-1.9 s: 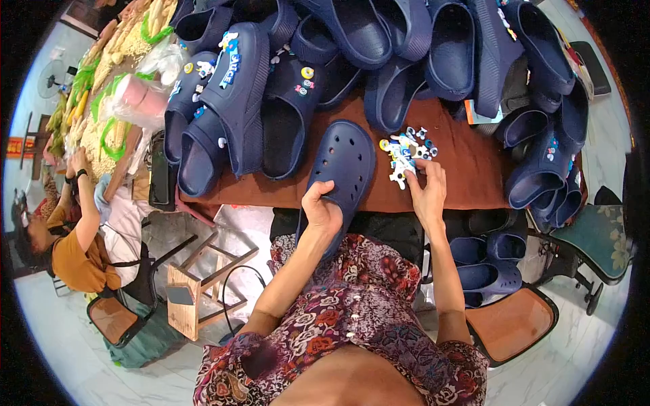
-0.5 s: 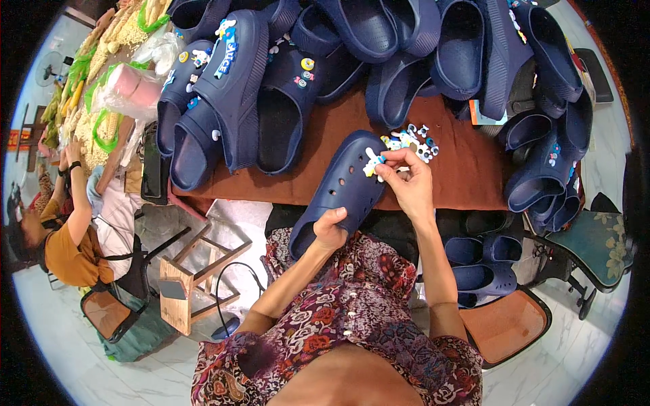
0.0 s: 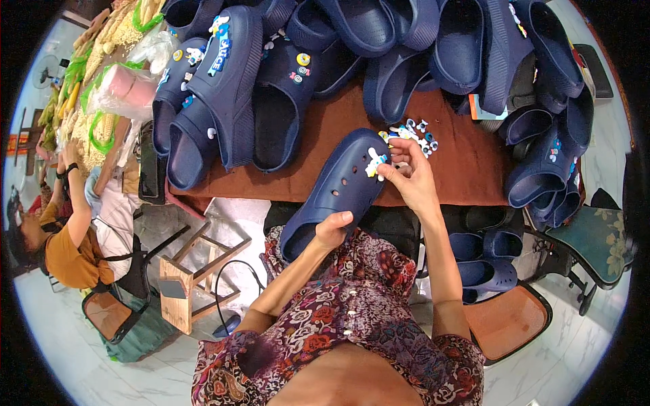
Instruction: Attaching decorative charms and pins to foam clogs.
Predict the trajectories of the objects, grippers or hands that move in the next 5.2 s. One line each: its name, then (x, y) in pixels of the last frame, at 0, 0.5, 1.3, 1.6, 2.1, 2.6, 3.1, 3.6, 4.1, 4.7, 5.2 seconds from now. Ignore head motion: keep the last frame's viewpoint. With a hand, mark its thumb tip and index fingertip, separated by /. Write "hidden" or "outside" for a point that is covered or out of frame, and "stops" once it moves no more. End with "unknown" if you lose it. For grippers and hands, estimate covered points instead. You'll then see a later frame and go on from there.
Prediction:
left hand: (347, 215)/(352, 177) (343, 212)/(352, 177) (331, 187)/(352, 170) (335, 193)/(354, 173) (331, 189)/(352, 169) (334, 190)/(353, 172) (336, 191)/(356, 170) (338, 189)/(356, 169) (325, 186)/(346, 173) (324, 185)/(338, 176) (336, 193)/(348, 175)
right hand: (378, 166)/(388, 145) (375, 169)/(377, 142) (376, 173)/(387, 151) (381, 171)/(384, 152) (393, 165)/(392, 148) (380, 172)/(384, 150) (379, 170)/(385, 152) (378, 167)/(387, 153) (378, 172)/(384, 154) (422, 160)/(422, 150) (435, 153)/(437, 141)

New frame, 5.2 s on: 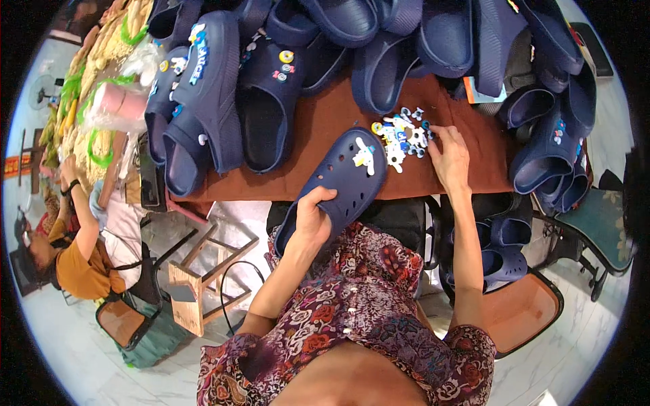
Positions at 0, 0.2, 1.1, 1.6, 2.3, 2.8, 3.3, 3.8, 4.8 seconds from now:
navy blue foam clog: (337, 187) (335, 188) (334, 194) stops
white long-eared character charm: (364, 156) (367, 157) (381, 169) (384, 177) (384, 183) (379, 181) (378, 172) (379, 179) (377, 179)
small pale blue charm: (431, 134) (430, 132) (372, 157) (380, 162) (380, 167) (373, 163) stops
left hand: (330, 190)/(343, 170) (333, 192)/(344, 170) (354, 204)/(357, 178) (356, 212)/(358, 187) (353, 218)/(357, 192) (341, 195)/(352, 182) stops
right hand: (432, 140)/(434, 129) (436, 138)/(436, 129) (378, 160)/(375, 151) (384, 164)/(385, 150) (382, 171)/(375, 143) (376, 168)/(380, 143) (391, 157)/(388, 147) (381, 166)/(377, 154) (377, 166)/(377, 156)

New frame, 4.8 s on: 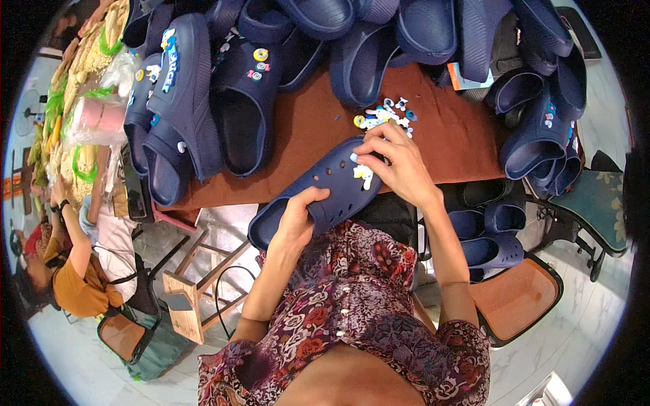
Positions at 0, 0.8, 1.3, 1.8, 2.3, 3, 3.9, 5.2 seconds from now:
small pale blue charm: (354, 157) (357, 156) (359, 155) hidden hidden hidden (360, 164) (372, 158)
pink and teal candy charm: hidden (413, 118) (396, 135) (354, 165) (357, 169) (349, 162) (346, 169) (360, 164)
left hand: (326, 191)/(335, 176) (323, 187)/(334, 176) (327, 186)/(339, 174) (334, 191)/(344, 173) (341, 201)/(346, 179) (322, 184)/(335, 174) (317, 193)/(327, 182) (335, 192)/(340, 180)
right hand: (363, 161)/(363, 151) (415, 124)/(415, 112) (402, 138)/(400, 131) (358, 163)/(359, 157) (360, 166)/(360, 150) (352, 169)/(354, 156) (396, 148)/(391, 138) (368, 180)/(365, 169)

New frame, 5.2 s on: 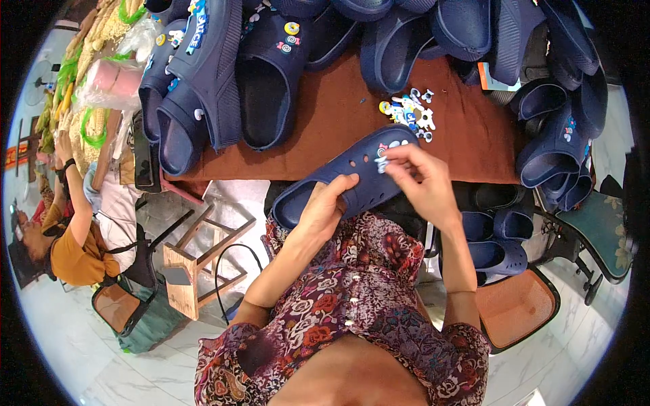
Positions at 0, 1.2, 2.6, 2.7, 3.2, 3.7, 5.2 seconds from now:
small pale blue charm: (394, 145) hidden (394, 159) (392, 163) (395, 166) (396, 165) hidden
pink and teal candy charm: (382, 150) hidden (382, 162) (379, 167) (380, 169) (383, 168) hidden
pale blue bear charm: (382, 163) (372, 165) (366, 169) (363, 173) (364, 175) (367, 173) hidden
round yellow charm: (385, 107) (385, 107) (385, 107) (385, 107) (385, 107) (385, 106) (372, 180)
left hand: (354, 175)/(359, 164) (364, 188)/(366, 173) (349, 191)/(357, 177) (346, 190)/(354, 180) (342, 192)/(354, 182) (347, 191)/(355, 184) (369, 192)/(376, 187)
right hand: (389, 167)/(387, 155) (381, 169)/(385, 166) (425, 133)/(423, 122) (419, 129)/(419, 117) (405, 128)/(409, 113) (388, 115)/(391, 102) (383, 190)/(379, 177)

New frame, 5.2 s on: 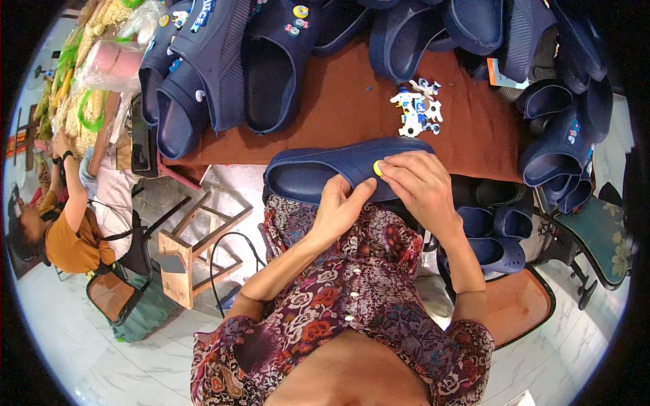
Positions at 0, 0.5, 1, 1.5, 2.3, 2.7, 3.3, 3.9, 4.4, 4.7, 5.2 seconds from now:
navy blue foam clog: (345, 171) (342, 172) (345, 172) (346, 173) (344, 174) (342, 176) (345, 176) (349, 169) (354, 167) (349, 161) (353, 159)
white long-eared character charm: hidden hidden hidden hidden (405, 195) (404, 195) (402, 196) (408, 181) (393, 135) (380, 129) (376, 123)
small pale blue charm: hidden hidden hidden hidden hidden hidden hidden (410, 168) (382, 122) (366, 119) (362, 114)
pink and teal candy charm: hidden hidden hidden hidden hidden (397, 187) (396, 188) (397, 168) (369, 131) (356, 128) (350, 124)
pale blue bear charm: hidden hidden hidden hidden (388, 185) (387, 185) (386, 186) (381, 170) (356, 141) (344, 140) (339, 138)
round yellow charm: (379, 167) (378, 173) (380, 182) (379, 183) (377, 183) (375, 183) (374, 185) (365, 172) (343, 152) (332, 153) (329, 151)
left hand: (373, 181)/(380, 176) (371, 182)/(376, 179) (375, 186)/(381, 183) (377, 188)/(380, 183) (373, 188)/(373, 185) (370, 190)/(372, 187) (365, 187)/(371, 187) (367, 175)/(369, 172) (358, 178)/(356, 155) (353, 184)/(346, 155) (357, 190)/(345, 154)
right hand: (388, 179)/(385, 166) (387, 186)/(387, 177) (384, 194)/(385, 175) (383, 196)/(386, 180) (383, 193)/(384, 176) (381, 190)/(382, 174) (376, 196)/(381, 176) (420, 177)/(423, 168) (407, 145)/(413, 124) (421, 133)/(423, 119) (433, 135)/(434, 124)

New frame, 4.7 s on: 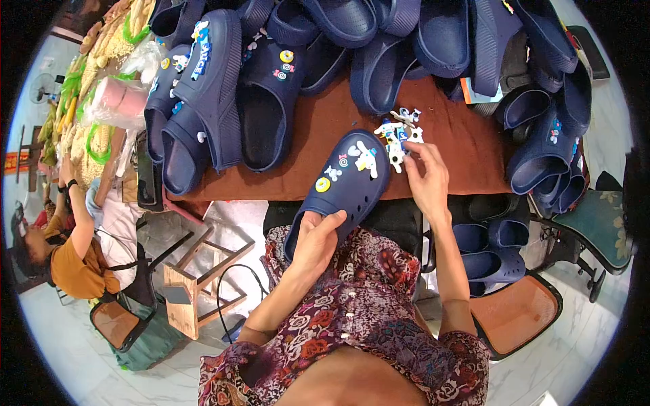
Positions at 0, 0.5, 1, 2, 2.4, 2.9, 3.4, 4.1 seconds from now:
white long-eared character charm: (366, 159) (362, 154) (348, 149) (353, 142) (356, 141) (358, 140) stops
small pale blue charm: (352, 151) (348, 147) (333, 144) (338, 136) (342, 136) stops
pink and teal candy charm: (343, 160) (338, 157) (325, 156) (331, 148) (333, 147) (336, 145) stops
pale blue bear charm: (333, 173) (329, 170) (317, 171) (324, 162) (327, 161) stops
round yellow charm: (323, 185) (320, 183) (310, 184) (316, 174) (319, 174) (321, 171) (321, 171) (324, 175)
small lavender heart charm: hidden hidden hidden (420, 164) (369, 166) (370, 177) stops
left hand: (344, 212)/(336, 186) (348, 217)/(336, 185) (338, 213)/(335, 184) (350, 199)/(344, 175) (356, 198)/(352, 176) (358, 195)/(352, 174) (357, 194)/(349, 174) (359, 200)/(345, 179)
right hand: (405, 159)/(406, 145) (417, 159)/(418, 149) (413, 171)/(412, 162) (419, 171)/(420, 158) (373, 175)/(370, 159) (372, 186)/(369, 169) (374, 187)/(371, 174) (369, 186)/(377, 175)

